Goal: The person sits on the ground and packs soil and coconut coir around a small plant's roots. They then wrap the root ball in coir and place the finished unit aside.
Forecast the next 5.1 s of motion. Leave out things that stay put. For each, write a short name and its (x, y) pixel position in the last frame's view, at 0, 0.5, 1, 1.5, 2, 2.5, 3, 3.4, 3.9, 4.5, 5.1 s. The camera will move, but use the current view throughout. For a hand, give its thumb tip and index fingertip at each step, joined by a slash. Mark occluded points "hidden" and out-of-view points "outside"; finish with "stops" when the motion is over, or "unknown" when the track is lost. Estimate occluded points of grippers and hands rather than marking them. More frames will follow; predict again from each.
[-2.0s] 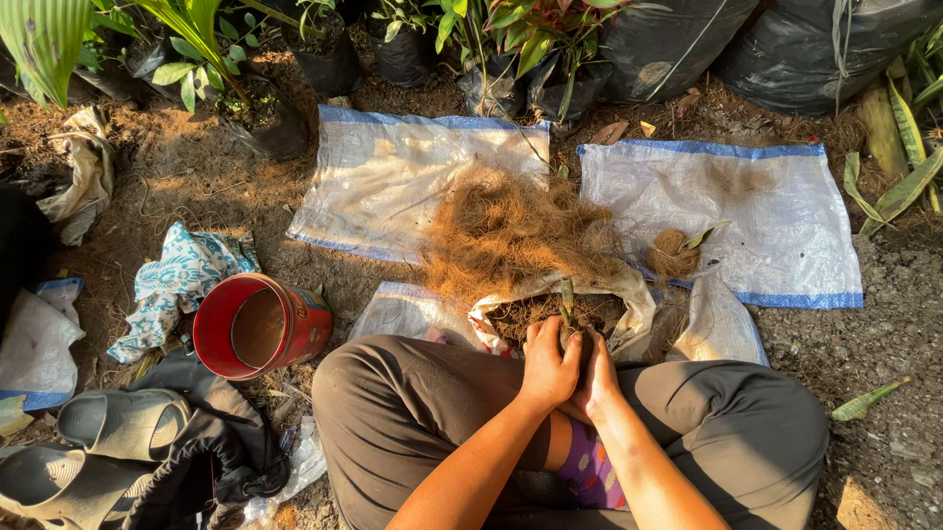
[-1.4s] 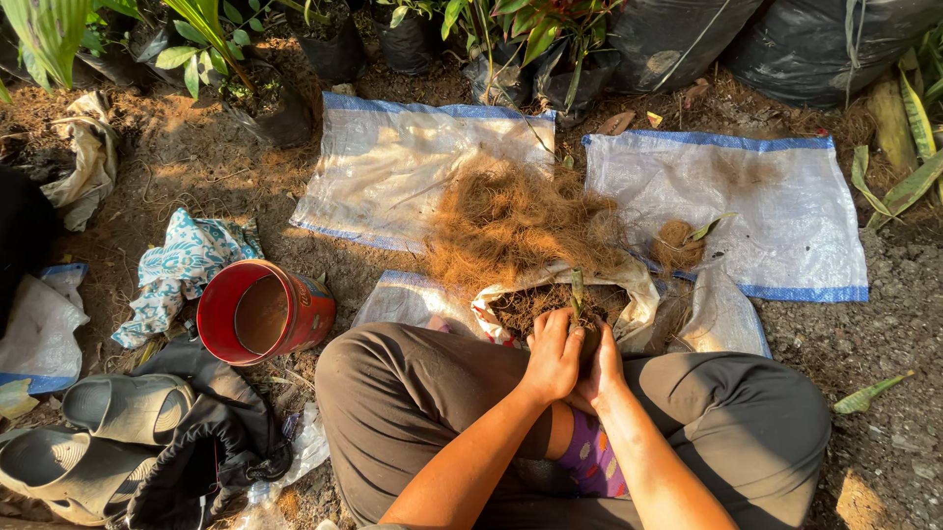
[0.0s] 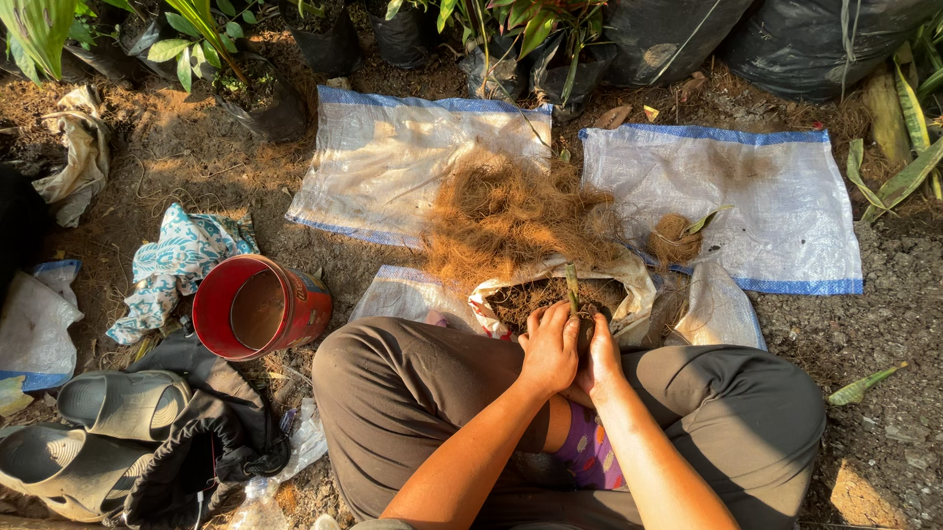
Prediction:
left hand: (575, 322)/(572, 304) (585, 330)/(570, 299) (590, 329)/(569, 297) (590, 333)/(566, 295) (588, 330)/(567, 296) (578, 323)/(558, 295) (585, 324)/(558, 295) (579, 323)/(558, 293) (581, 325)/(559, 300) (567, 314)/(549, 294) (583, 326)/(563, 294)

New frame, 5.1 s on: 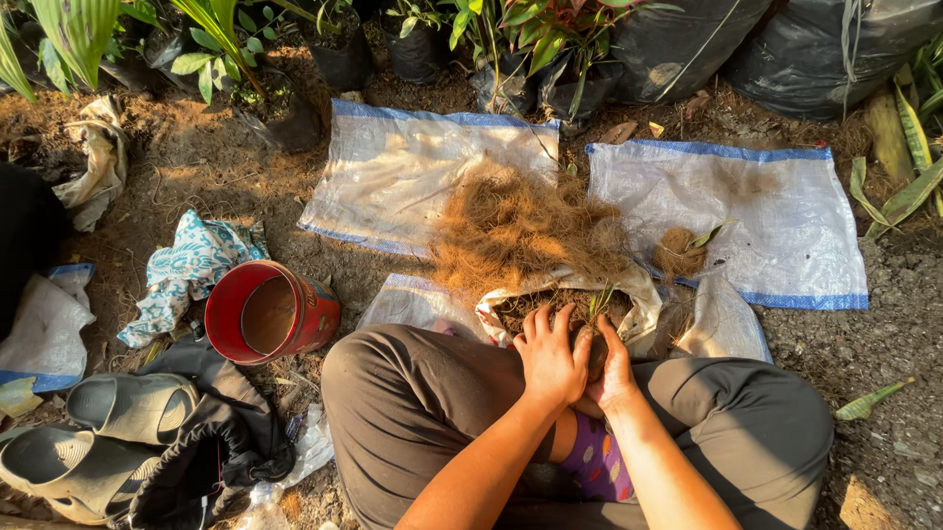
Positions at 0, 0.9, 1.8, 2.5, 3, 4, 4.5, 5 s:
left hand: (588, 336)/(568, 303) (584, 331)/(562, 301) (587, 335)/(570, 305) (580, 328)/(565, 304) (573, 323)/(557, 300) (563, 317)/(547, 300) stops
right hand: (605, 319)/(576, 330) (603, 329)/(584, 330) (608, 317)/(574, 316) (597, 316)/(585, 318) (598, 321)/(583, 320) (594, 322)/(575, 318) (594, 319)/(581, 318) (590, 320)/(573, 308)

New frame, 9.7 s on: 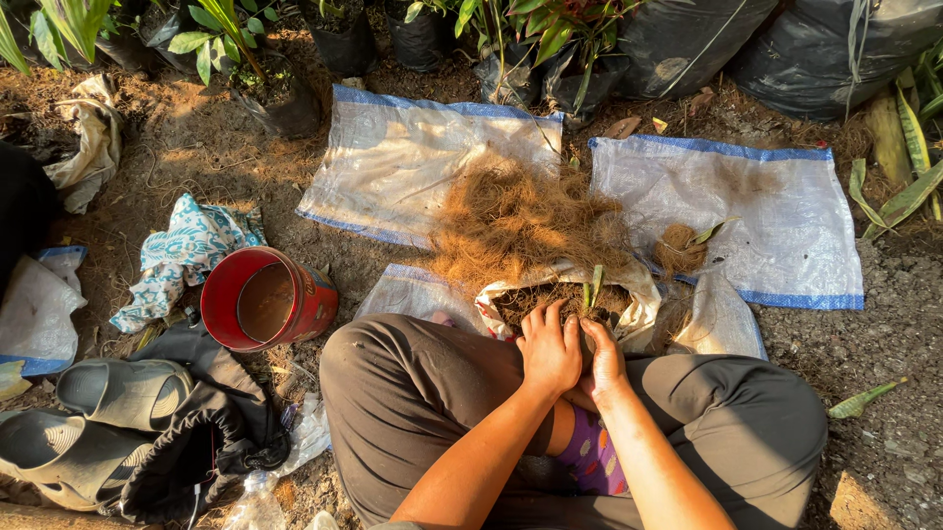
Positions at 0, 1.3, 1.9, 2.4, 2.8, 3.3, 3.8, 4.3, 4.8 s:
soil ball with small green plant: (585, 337) (589, 338) (590, 333) (578, 333) (589, 337) (588, 335) (561, 321) (561, 322) (578, 331)
left hand: (573, 320)/(559, 300) (590, 331)/(568, 302) (604, 340)/(582, 312) (592, 331)/(561, 313) (595, 334)/(574, 303) (582, 327)/(558, 304) (589, 328)/(541, 306) (589, 329)/(554, 309) (588, 328)/(563, 312)
right hand: (590, 322)/(577, 324) (608, 309)/(585, 315) (632, 315)/(587, 310) (626, 318)/(583, 306) (629, 319)/(583, 311) (627, 313)/(586, 311) (628, 315)/(585, 311) (611, 316)/(583, 316) (622, 316)/(571, 317)

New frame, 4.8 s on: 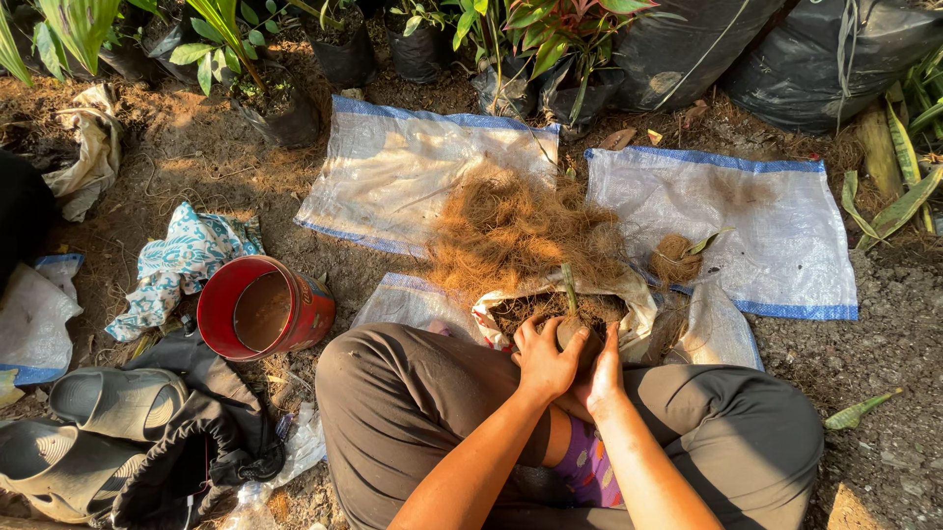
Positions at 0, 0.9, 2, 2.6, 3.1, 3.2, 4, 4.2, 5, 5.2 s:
left hand: (585, 335)/(560, 319) (587, 339)/(565, 316) (593, 342)/(557, 318) (574, 328)/(542, 312) (565, 326)/(537, 314) (565, 327)/(537, 314) (578, 328)/(536, 311) stops
right hand: (619, 323)/(568, 324) (622, 331)/(575, 325) (615, 324)/(569, 335) (592, 323)/(571, 324) (584, 325)/(567, 324) (586, 323)/(567, 325) (594, 329)/(572, 325) (585, 325)/(571, 325) (595, 330)/(580, 323) (594, 330)/(578, 325)

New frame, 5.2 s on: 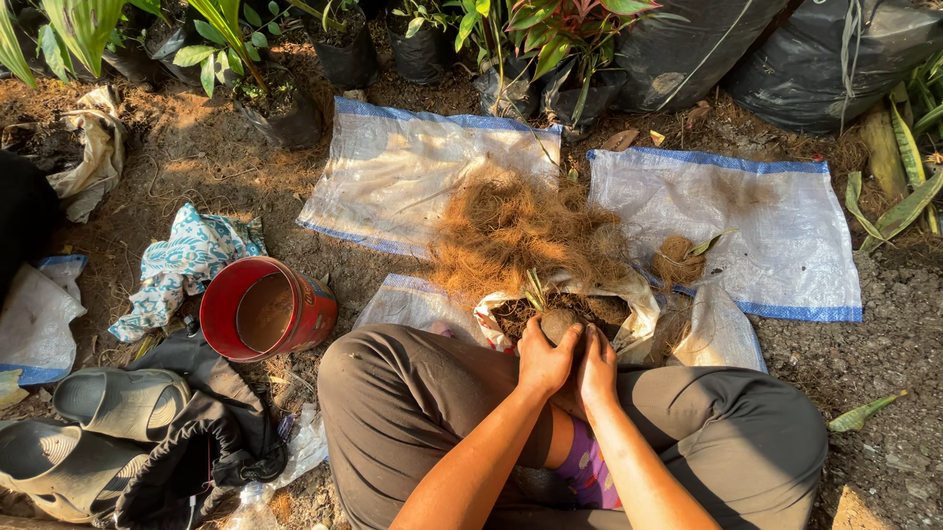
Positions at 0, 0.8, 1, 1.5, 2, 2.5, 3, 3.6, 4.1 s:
left hand: (578, 328)/(536, 314) (586, 337)/(544, 309) (572, 325)/(542, 311) (547, 309)/(528, 313) (553, 316)/(569, 320) (539, 312)/(563, 321) (536, 318)/(556, 322) (539, 322)/(563, 324) (540, 317)/(567, 320)
right hand: (594, 330)/(579, 324) (596, 328)/(588, 323) (587, 333)/(581, 320) (571, 332)/(571, 317) (566, 353)/(568, 317) (562, 352)/(570, 315) (551, 358)/(568, 320) stops

